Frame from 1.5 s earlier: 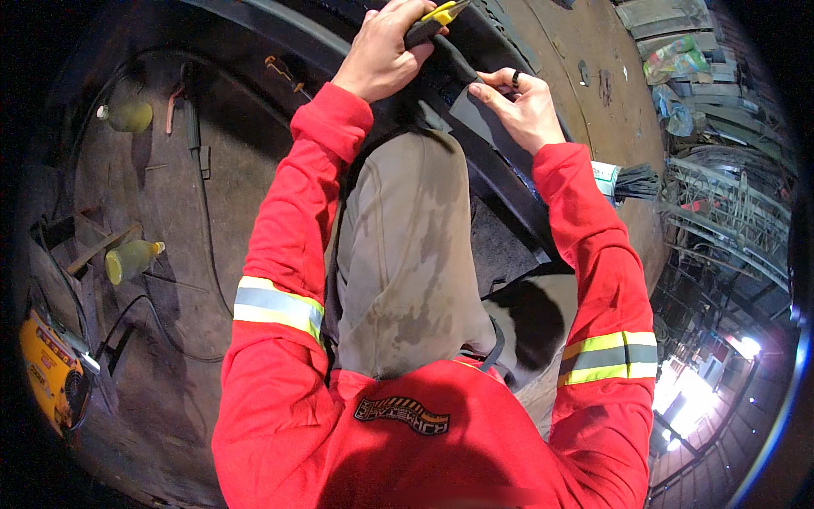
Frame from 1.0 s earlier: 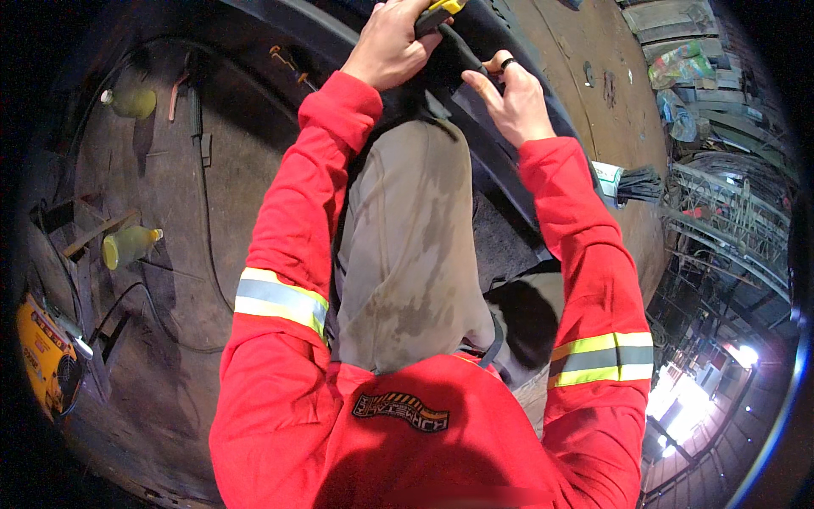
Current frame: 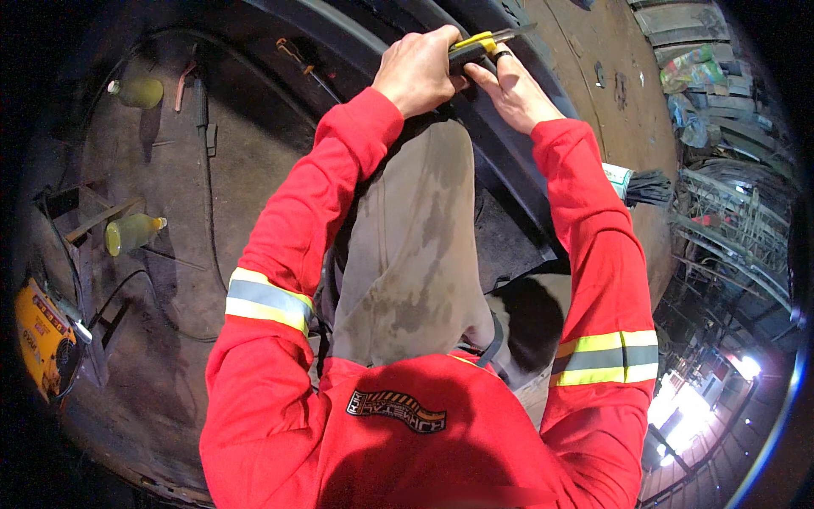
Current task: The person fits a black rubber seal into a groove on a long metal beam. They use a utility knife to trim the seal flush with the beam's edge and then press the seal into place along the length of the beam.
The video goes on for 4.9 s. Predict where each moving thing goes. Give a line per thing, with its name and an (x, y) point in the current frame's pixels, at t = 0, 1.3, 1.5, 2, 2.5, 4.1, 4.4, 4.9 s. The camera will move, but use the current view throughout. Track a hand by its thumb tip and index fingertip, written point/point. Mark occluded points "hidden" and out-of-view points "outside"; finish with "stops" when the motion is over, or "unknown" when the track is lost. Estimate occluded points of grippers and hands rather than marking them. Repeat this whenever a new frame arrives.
yellow and black utility knife: (476, 47) (332, 142) (336, 147) (282, 162) hidden (453, 343) stops
long black rubber seal: (481, 74) (495, 53) (495, 55) (458, 55) (512, 106) (660, 322) stops
left hand: (464, 78)/(449, 50) (356, 145)/(343, 149) (359, 150)/(347, 154) (324, 161)/(312, 158) (377, 159)/(370, 134) (554, 313)/(558, 303) (681, 403)/(692, 403) (620, 203)/(644, 181)
right hand: (466, 65)/(481, 57) (498, 76)/(510, 69) (494, 75)/(514, 71) (461, 82)/(470, 84) (419, 59)/(426, 52) (567, 261)/(567, 259) (662, 405)/(665, 408) unknown

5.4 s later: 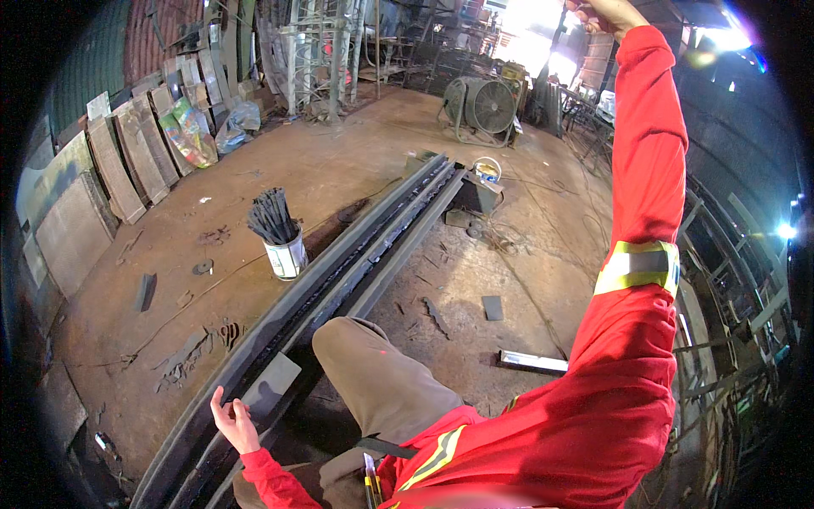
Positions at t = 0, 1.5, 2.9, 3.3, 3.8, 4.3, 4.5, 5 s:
long black rubber seal: (265, 392) (210, 439) (215, 436) (222, 427) (229, 422) (231, 416) (235, 410) (238, 405)
left hand: (234, 400)/(220, 386) (211, 440)/(208, 436) (212, 453)/(204, 447) (226, 428)/(221, 425) (233, 427)/(221, 417) (239, 420)/(226, 410) (243, 412)/(234, 407) (243, 406)/(232, 402)
right hand: outside (220, 440)/(215, 433) (232, 425)/(226, 414) (236, 425)/(225, 414) (234, 412)/(231, 410) (242, 410)/(236, 402) (246, 408)/(242, 395) (247, 402)/(239, 394)

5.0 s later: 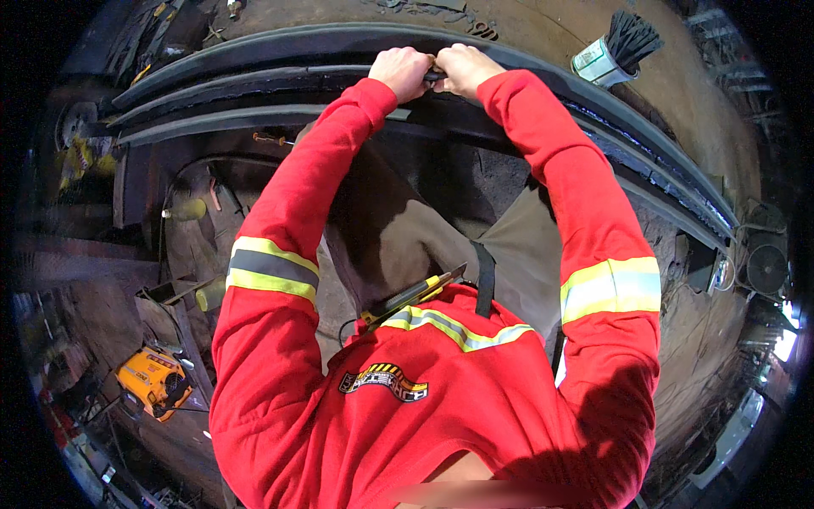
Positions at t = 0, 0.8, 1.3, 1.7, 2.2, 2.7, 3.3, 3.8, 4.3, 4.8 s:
long black rubber seal: (432, 76) (503, 97) (501, 98) (511, 103) (500, 98) (503, 98) (508, 98) (514, 99) (514, 104) (505, 96)
left hand: (428, 83)/(423, 68) (483, 93)/(473, 86) (484, 88)/(467, 84) (503, 96)/(472, 82) (484, 101)/(472, 86) (475, 96)/(480, 80) (488, 101)/(487, 87) (491, 98)/(495, 87) (496, 104)/(503, 91) (507, 106)/(506, 90)
right hand: (439, 85)/(442, 72) (521, 111)/(536, 101) (515, 111)/(524, 98) (515, 116)/(523, 100) (516, 114)/(525, 99) (515, 113)/(523, 99) (517, 113)/(524, 97) (519, 115)/(535, 115) (514, 118)/(531, 118) (485, 113)/(498, 97)

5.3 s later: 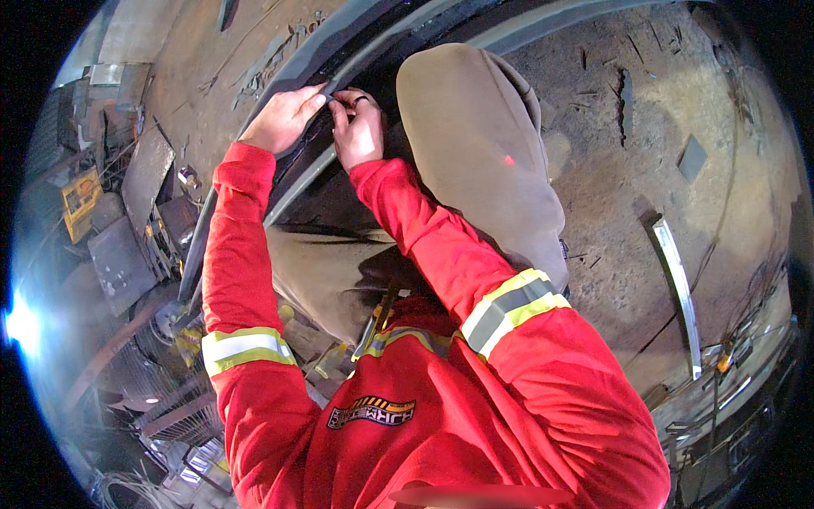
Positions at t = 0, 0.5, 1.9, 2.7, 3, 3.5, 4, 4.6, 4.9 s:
long black rubber seal: (327, 93) (324, 97) (335, 88) (348, 100) (347, 90) (330, 106) (300, 128) stops
left hand: (322, 98)/(322, 85) (326, 100)/(320, 94) (340, 92)/(332, 82) (337, 116)/(336, 91) (337, 111)/(335, 98) (324, 116)/(310, 113) (291, 152)/(272, 154) (285, 157)/(271, 157) (296, 146)/(283, 143)
right hand: (332, 106)/(336, 99) (335, 102)/(335, 101) (339, 104)/(335, 87) (346, 142)/(342, 115) (343, 142)/(339, 111) (347, 121)/(348, 91) (321, 108)/(322, 104) (315, 122)/(304, 112) (310, 126)/(297, 120)

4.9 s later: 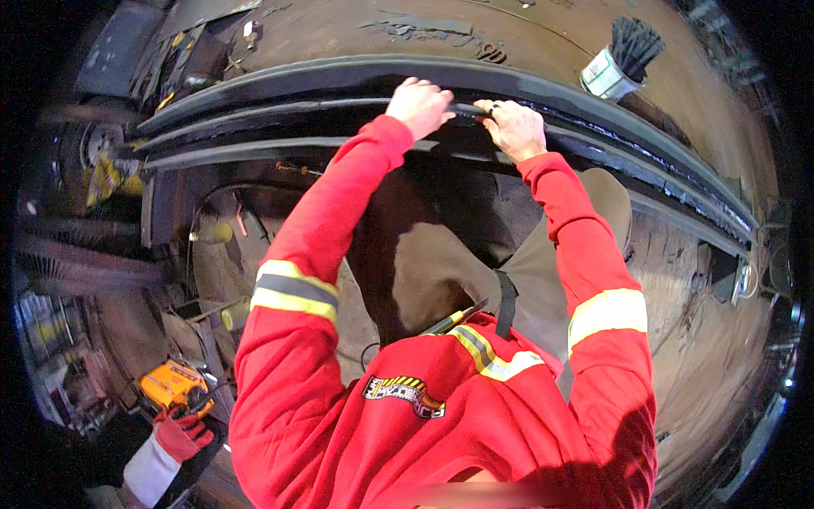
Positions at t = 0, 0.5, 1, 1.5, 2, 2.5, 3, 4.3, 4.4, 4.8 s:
yellow and black utility knife: (452, 321) (452, 321) (460, 302) (487, 138) (537, 92) (545, 103) (552, 108) (557, 110) stops
long black rubber seal: (466, 109) (482, 118) (516, 125) (520, 122) (538, 131) (551, 128) stops
left hand: (449, 117)/(440, 102) (439, 319)/(443, 286) (447, 327)/(452, 297) (473, 165)/(473, 134) (517, 102)/(527, 93) (534, 113)/(531, 104) (543, 116)/(535, 107) (552, 121)/(540, 109) stops
right hand: (481, 119)/(478, 105) (533, 140)/(525, 120) (554, 148)/(536, 125) (555, 144)/(535, 126) (571, 152)/(558, 138) (579, 152)/(570, 138) stops

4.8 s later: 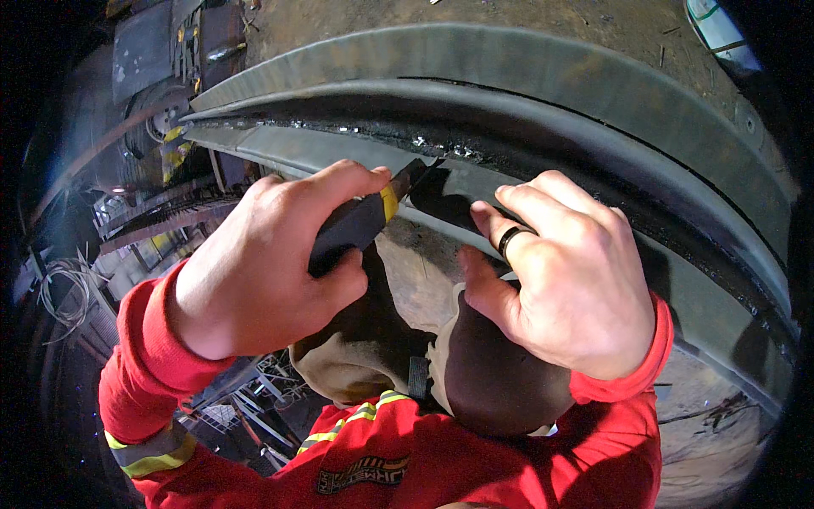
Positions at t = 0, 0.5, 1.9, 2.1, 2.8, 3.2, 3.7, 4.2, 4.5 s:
yellow and black utility knife: (365, 218) (356, 231) (375, 231) (379, 229) (284, 156) (260, 157) (256, 154) (249, 157) (244, 161)
long black rubber seal: (445, 191) (444, 190) (441, 188) (437, 191) (407, 179) (422, 184) (433, 186) stops
left hand: (332, 266)/(375, 186) (324, 285)/(364, 200) (348, 283)/(375, 201) (354, 281)/(381, 206) (290, 190)/(262, 139) (259, 187)/(246, 138) (253, 180)/(243, 136) (244, 187)/(242, 138) (237, 191)/(241, 139)
right hand: (487, 267)/(497, 221) (493, 270)/(499, 216) (490, 264)/(498, 214) (488, 262)/(495, 214) (459, 211)/(456, 195) (463, 212)/(459, 193) (478, 211)/(458, 188) (455, 198)/(456, 179) (462, 185)/(461, 165)

